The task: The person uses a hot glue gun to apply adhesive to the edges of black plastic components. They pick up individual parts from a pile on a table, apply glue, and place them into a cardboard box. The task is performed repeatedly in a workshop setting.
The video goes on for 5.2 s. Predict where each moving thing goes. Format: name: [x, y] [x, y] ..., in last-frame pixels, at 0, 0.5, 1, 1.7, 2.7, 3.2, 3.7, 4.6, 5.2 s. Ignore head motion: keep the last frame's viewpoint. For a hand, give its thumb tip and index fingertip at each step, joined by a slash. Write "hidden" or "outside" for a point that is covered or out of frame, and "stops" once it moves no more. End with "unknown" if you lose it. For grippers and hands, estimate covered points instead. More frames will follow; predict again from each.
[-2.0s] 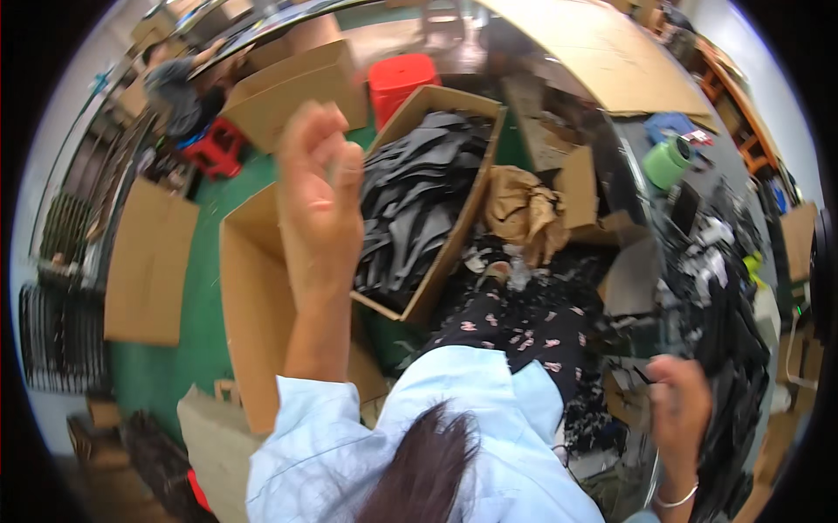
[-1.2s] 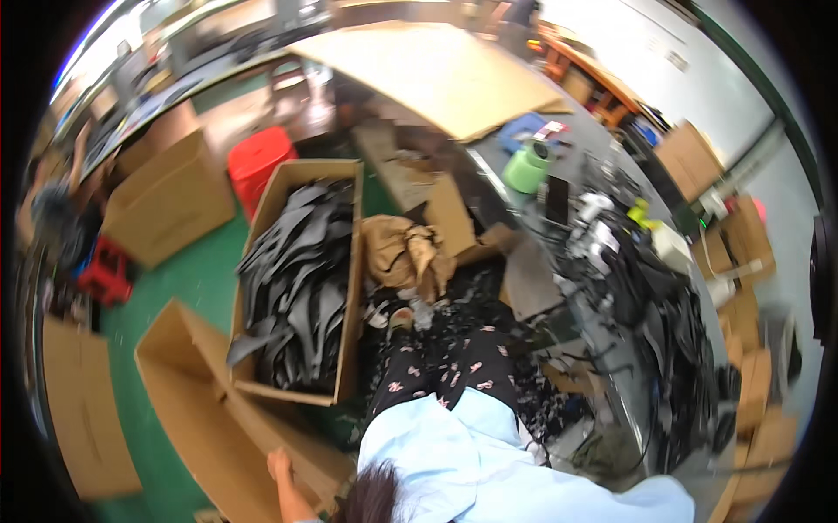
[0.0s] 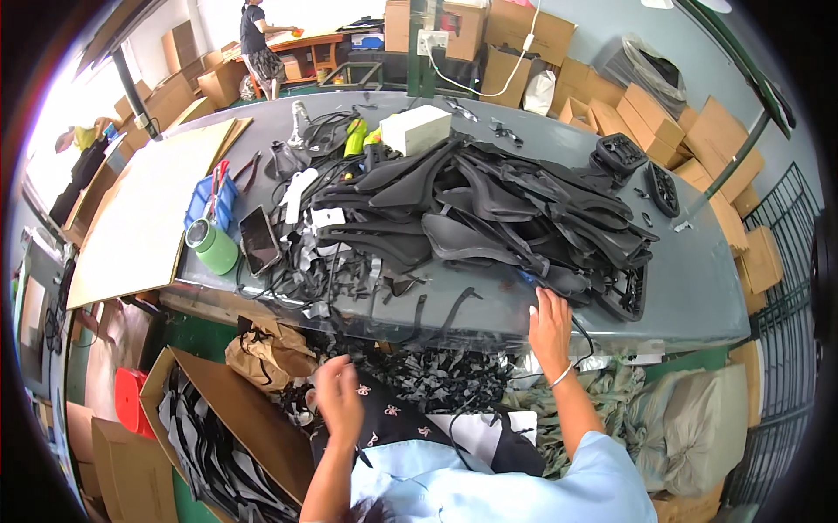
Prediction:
blue glue gun with red button: [529, 278] [518, 306] [520, 339] [531, 361] [337, 442] [357, 457] [389, 509] [396, 522] outside
black forked plastic piece: [469, 243] [492, 262] [490, 269] [385, 308] [348, 490] [319, 506] [321, 518] outside [337, 518]
left hand: [348, 369]/[345, 361] [479, 261]/[481, 272] [483, 273]/[481, 281] [396, 336]/[395, 328] [348, 515]/[350, 491] outside/[305, 502] outside/[314, 514] outside outside
right hand: [533, 310]/[541, 290] [515, 325]/[533, 308] [520, 365]/[534, 338] [529, 390]/[530, 378] [366, 480]/[363, 449] [381, 494]/[392, 460] outside/[423, 507] outside/[429, 519] outside

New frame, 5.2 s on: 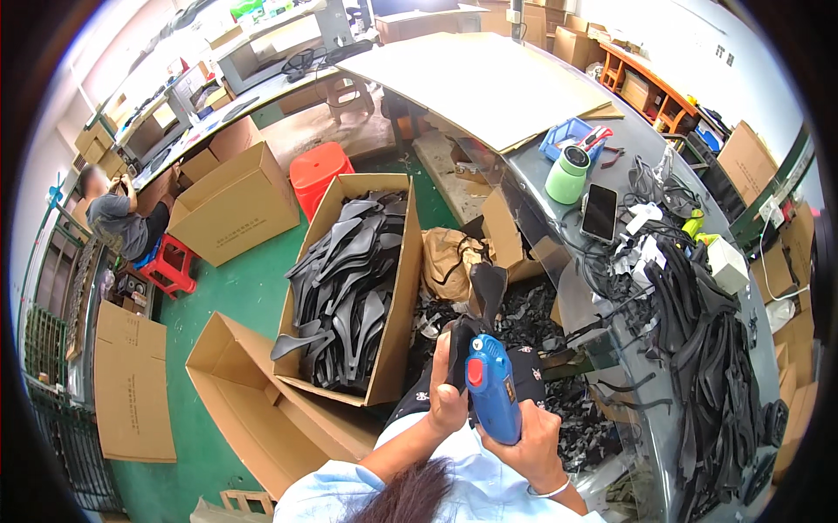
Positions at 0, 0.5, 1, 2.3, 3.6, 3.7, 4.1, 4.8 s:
blue glue gun with red button: [494, 390] [560, 309] [588, 298] [496, 383] [505, 383] stops
black forked plastic piece: [471, 320] [491, 386] [475, 372] [389, 351] [365, 335] [367, 330] [364, 345] [360, 286]
left hand: [437, 392]/[458, 329] [473, 364]/[480, 356] [490, 371]/[522, 358] [393, 350]/[424, 294] [436, 328]/[443, 302] [434, 332]/[436, 302] [430, 330]/[429, 300] [455, 341]/[464, 320]
right hand: [480, 429]/[514, 423] [517, 375]/[545, 346] [538, 358]/[554, 342] [473, 426]/[515, 415] [504, 420]/[532, 411] [504, 421]/[533, 412] [495, 427]/[529, 417] [503, 428]/[532, 418]

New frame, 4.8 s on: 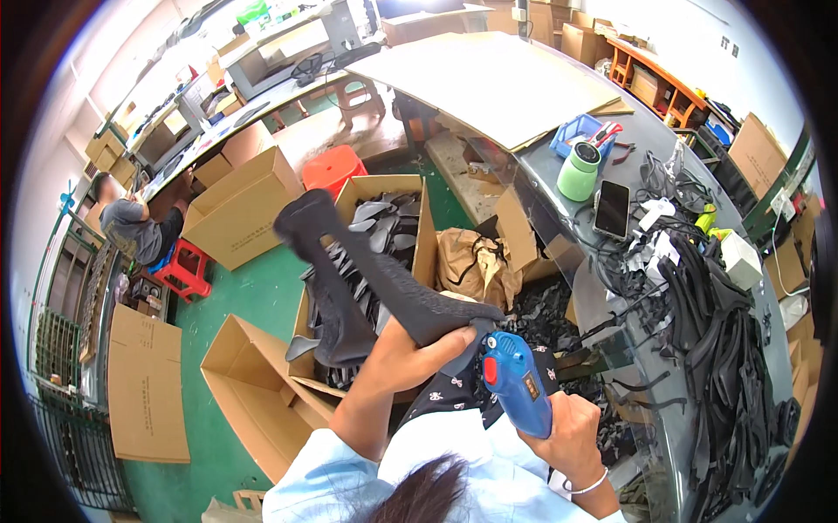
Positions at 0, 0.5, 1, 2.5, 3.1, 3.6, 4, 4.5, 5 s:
black forked plastic piece: [373, 281] [435, 293] [442, 348] [379, 341] [378, 295] [391, 297] [415, 298] [443, 311] [440, 334]
left hand: [469, 335]/[478, 314] [499, 345]/[505, 322] [498, 370]/[500, 350] [472, 345]/[481, 325] [465, 354]/[478, 336] [480, 360]/[500, 342] [464, 335]/[475, 285] [436, 301]/[430, 267] [457, 328]/[449, 302]
right hand: [518, 425]/[547, 414] [497, 441]/[534, 425] [499, 445]/[534, 424] [507, 440]/[547, 422] [531, 434]/[559, 428] [524, 438]/[553, 429] [502, 438]/[538, 423] [504, 433]/[541, 421] [497, 436]/[535, 422]

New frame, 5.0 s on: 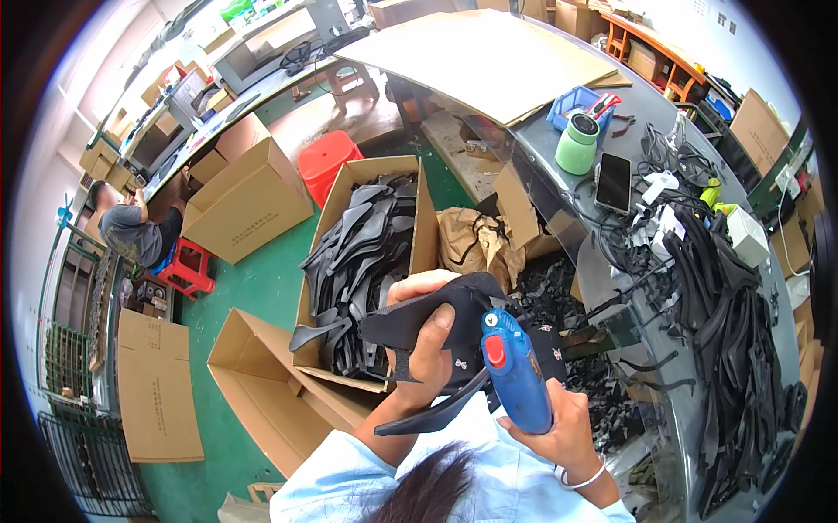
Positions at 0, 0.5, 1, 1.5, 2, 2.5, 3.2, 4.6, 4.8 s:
blue glue gun with red button: [516, 373] [517, 369] [534, 366] [629, 296] [538, 357] [538, 361] [527, 368] [588, 377] [616, 393]
black forked plastic piece: [432, 320] [436, 318] [431, 396] [514, 365] [440, 294] [422, 302] [401, 269] hidden hidden
left hand: [449, 313]/[440, 285] [473, 319]/[474, 286] [493, 367]/[513, 320] [530, 400]/[550, 342] [432, 315]/[446, 289] [444, 325]/[458, 296] [473, 316]/[479, 294] [596, 286]/[597, 279] [690, 281]/[708, 276]
right hand: [499, 424]/[540, 408] [521, 411]/[546, 400] [524, 402]/[556, 390] [566, 345]/[585, 326] [517, 401]/[555, 392] [527, 404]/[556, 395] [535, 399]/[557, 394] [561, 401]/[588, 399] [583, 407]/[604, 416]

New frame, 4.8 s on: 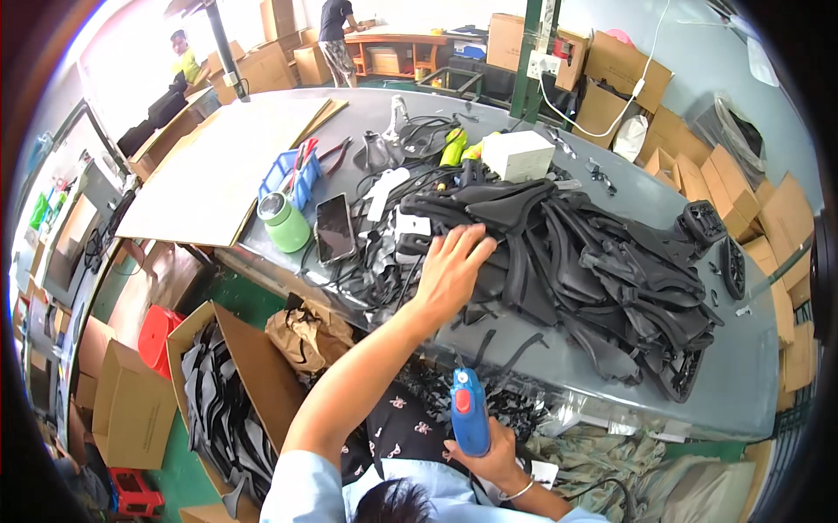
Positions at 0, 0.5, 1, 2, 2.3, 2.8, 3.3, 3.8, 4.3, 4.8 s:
blue glue gun with red button: [469, 412] [493, 400] [475, 341] [362, 441] [357, 444] [363, 439] [359, 446] [357, 447] [367, 419] [372, 352]
black forked plastic piece: [504, 205] [467, 160] [394, 414] [268, 410] [272, 413] [270, 415] [256, 414] [272, 409] [290, 450] [308, 446]
left hand: [469, 262]/[485, 242] [433, 169]/[428, 158] [391, 376]/[394, 370] [270, 422]/[266, 415] [282, 426]/[272, 416] [273, 427]/[263, 415] [276, 431]/[252, 409] [292, 432]/[264, 406] [300, 448]/[294, 411] [373, 484]/[389, 481]
right hand: [443, 446]/[475, 437] [467, 432]/[492, 424] [444, 397]/[466, 371] [376, 477]/[393, 460] [372, 481]/[390, 462] [374, 477]/[394, 460] [380, 478]/[388, 464] [372, 484]/[391, 465] [371, 461]/[392, 444] [349, 426]/[366, 401]

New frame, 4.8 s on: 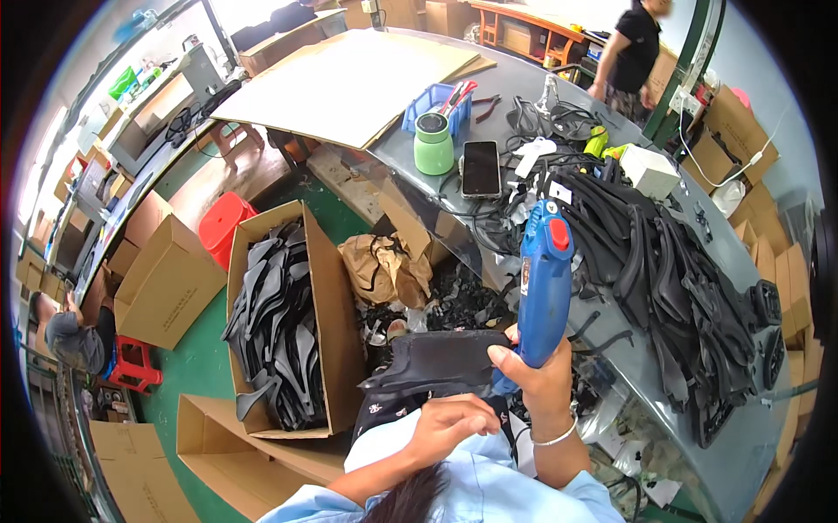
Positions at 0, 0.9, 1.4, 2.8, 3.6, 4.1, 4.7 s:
blue glue gun with red button: [545, 285] [468, 381] [461, 384] [446, 398] [460, 386] [501, 296] [498, 278]
black forked plastic piece: [439, 362] [313, 342] [310, 360] [344, 324] [375, 335] [413, 317] [437, 369]
left hand: [478, 422]/[487, 424] [306, 332]/[325, 302] [362, 344]/[347, 313] [412, 357]/[413, 328] [426, 358]/[427, 345] [450, 386]/[454, 373] [472, 410]/[475, 399]
right hand: [493, 351]/[513, 332] [480, 423]/[499, 405] [474, 423]/[495, 409] [456, 438]/[481, 423] [458, 429]/[485, 414] [475, 361]/[506, 345] [454, 354]/[483, 328]

